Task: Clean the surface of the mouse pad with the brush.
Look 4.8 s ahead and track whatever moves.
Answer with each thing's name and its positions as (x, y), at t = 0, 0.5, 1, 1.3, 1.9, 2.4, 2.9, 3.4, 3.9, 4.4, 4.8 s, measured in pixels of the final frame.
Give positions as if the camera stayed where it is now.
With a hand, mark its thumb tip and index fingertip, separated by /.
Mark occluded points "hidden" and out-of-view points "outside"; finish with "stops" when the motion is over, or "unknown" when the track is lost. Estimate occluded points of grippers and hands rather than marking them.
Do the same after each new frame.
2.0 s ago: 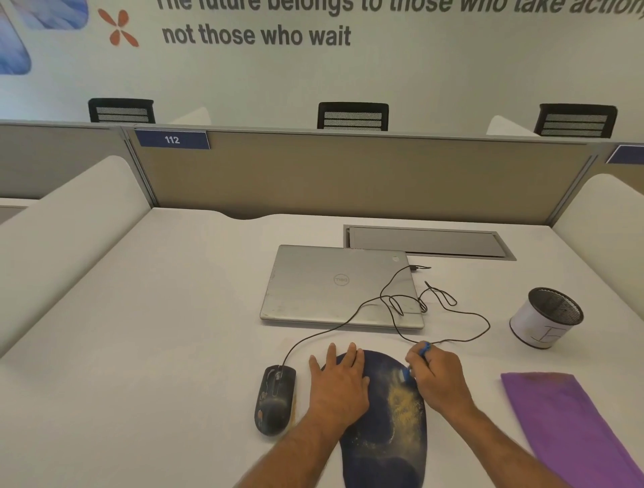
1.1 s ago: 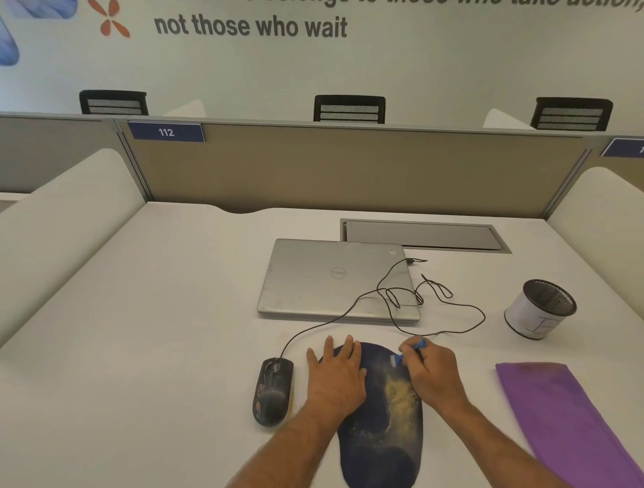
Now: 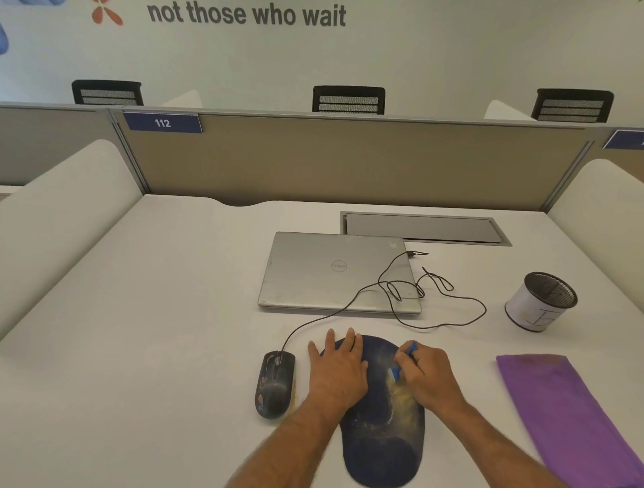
small blue brush: (404, 359) (400, 354) (408, 351) (412, 354) (412, 353) (414, 358) (415, 357) (420, 354) (428, 356) (428, 364) (434, 360)
right hand: (400, 350)/(398, 365) (395, 348)/(392, 361) (403, 346)/(401, 358) (408, 349)/(407, 362) (409, 348)/(407, 360) (411, 347)/(409, 362) (412, 350)/(409, 363) (415, 351)/(412, 362) (423, 349)/(420, 361) (423, 354)/(422, 369) (427, 357)/(425, 371)

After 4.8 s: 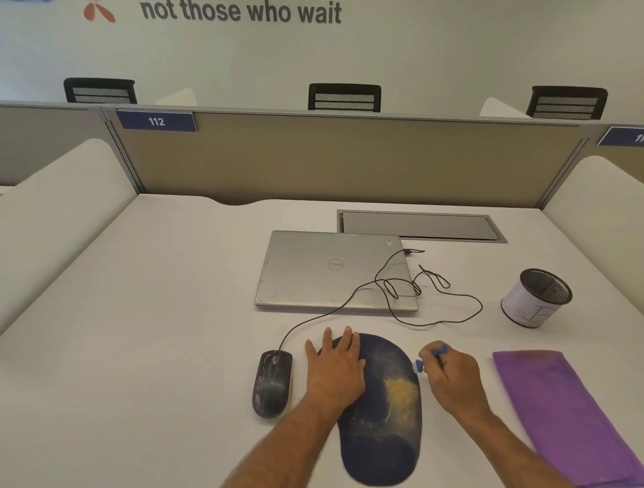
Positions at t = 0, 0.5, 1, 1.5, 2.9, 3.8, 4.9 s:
small blue brush: (431, 357) (430, 367) (424, 368) (422, 366) (420, 366) (416, 368) (410, 370)
right hand: (424, 354)/(422, 368) (425, 359)/(422, 370) (418, 358)/(416, 370) (416, 356)/(415, 370) (413, 357)/(410, 372) (410, 356)/(408, 370) (403, 360)/(405, 378)

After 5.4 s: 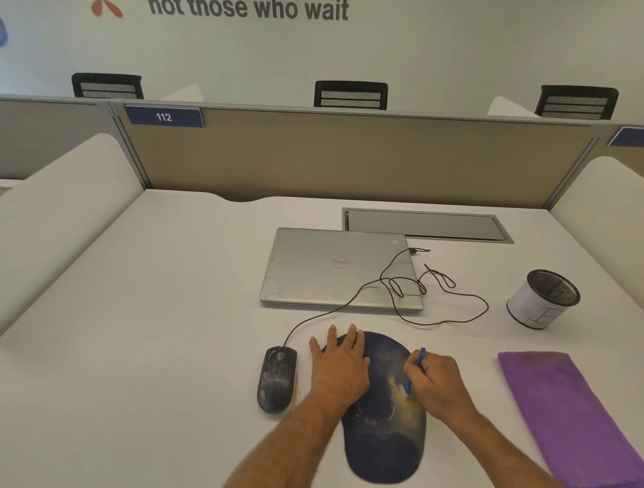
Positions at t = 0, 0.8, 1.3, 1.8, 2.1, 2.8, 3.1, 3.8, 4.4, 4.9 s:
small blue brush: (414, 369) (408, 365) (405, 365) (413, 366) (420, 365) (430, 374) (433, 383) (439, 389) (435, 389) (433, 388)
right hand: (409, 358)/(409, 376) (404, 360)/(405, 377) (400, 362)/(401, 378) (407, 361)/(407, 378) (413, 361)/(410, 362) (425, 371)/(424, 385) (425, 374)/(427, 389) (431, 379)/(430, 393) (424, 378)/(424, 391) (424, 379)/(424, 397)

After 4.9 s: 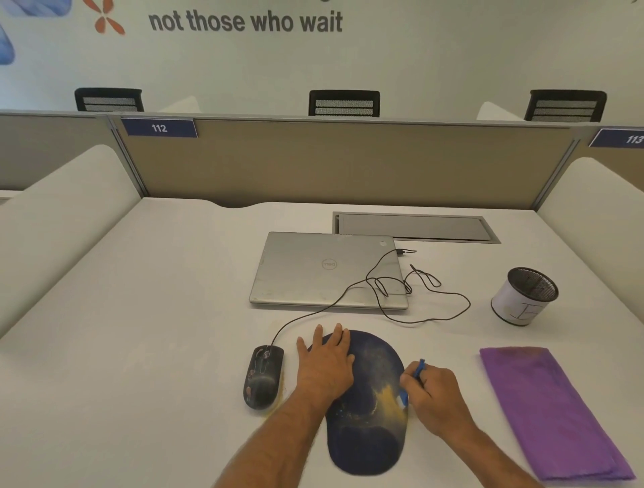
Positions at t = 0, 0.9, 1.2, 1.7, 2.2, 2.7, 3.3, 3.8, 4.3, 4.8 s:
small blue brush: (413, 382) (402, 384) (400, 381) (397, 375) (395, 387) (389, 392) (357, 397) (353, 388) stops
right hand: (404, 374)/(405, 391) (394, 370)/(396, 388) (391, 372)/(395, 391) (389, 370)/(386, 379) (388, 377)/(392, 397) (382, 380)/(387, 398) (348, 397)/(343, 400) (344, 388)/(338, 392) (348, 389)/(349, 402) (345, 389)/(342, 398)

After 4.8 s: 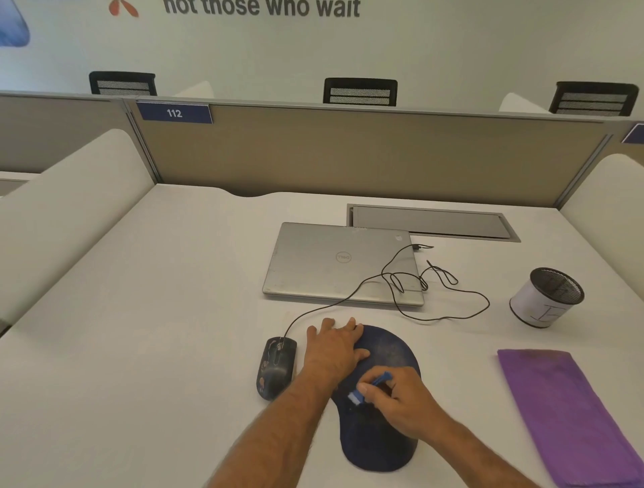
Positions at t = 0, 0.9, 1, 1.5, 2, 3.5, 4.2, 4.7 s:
small blue brush: (370, 387) (399, 402) (405, 393) (400, 399) (405, 393) (421, 396) (412, 397) (416, 387)
right hand: (360, 385)/(358, 394) (391, 403)/(393, 413) (393, 395)/(398, 406) (391, 402)/(392, 412) (394, 394)/(393, 404) (405, 400)/(402, 406) (402, 397)/(402, 406) (404, 388)/(404, 397)

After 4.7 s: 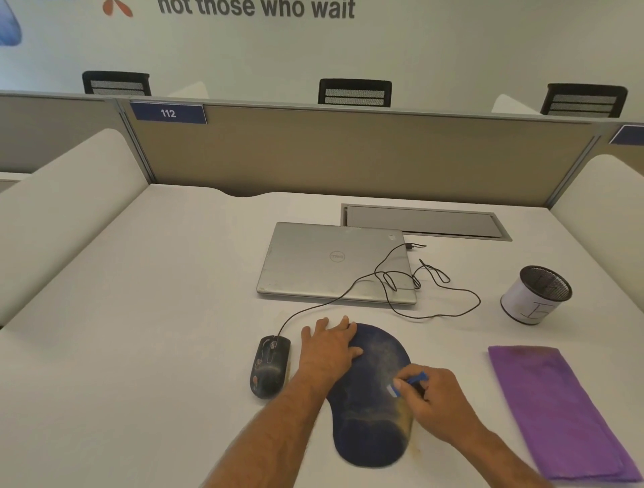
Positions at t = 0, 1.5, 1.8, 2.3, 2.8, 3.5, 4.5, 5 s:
small blue brush: (408, 383) (424, 376) (421, 373) (418, 393) (423, 394) (425, 401) (421, 403) (418, 411)
right hand: (396, 385)/(395, 394) (413, 376)/(411, 383) (408, 371)/(406, 378) (406, 387)/(411, 402) (413, 395)/(413, 406) (413, 400)/(411, 411) (409, 400)/(410, 414) (407, 419)/(405, 430)

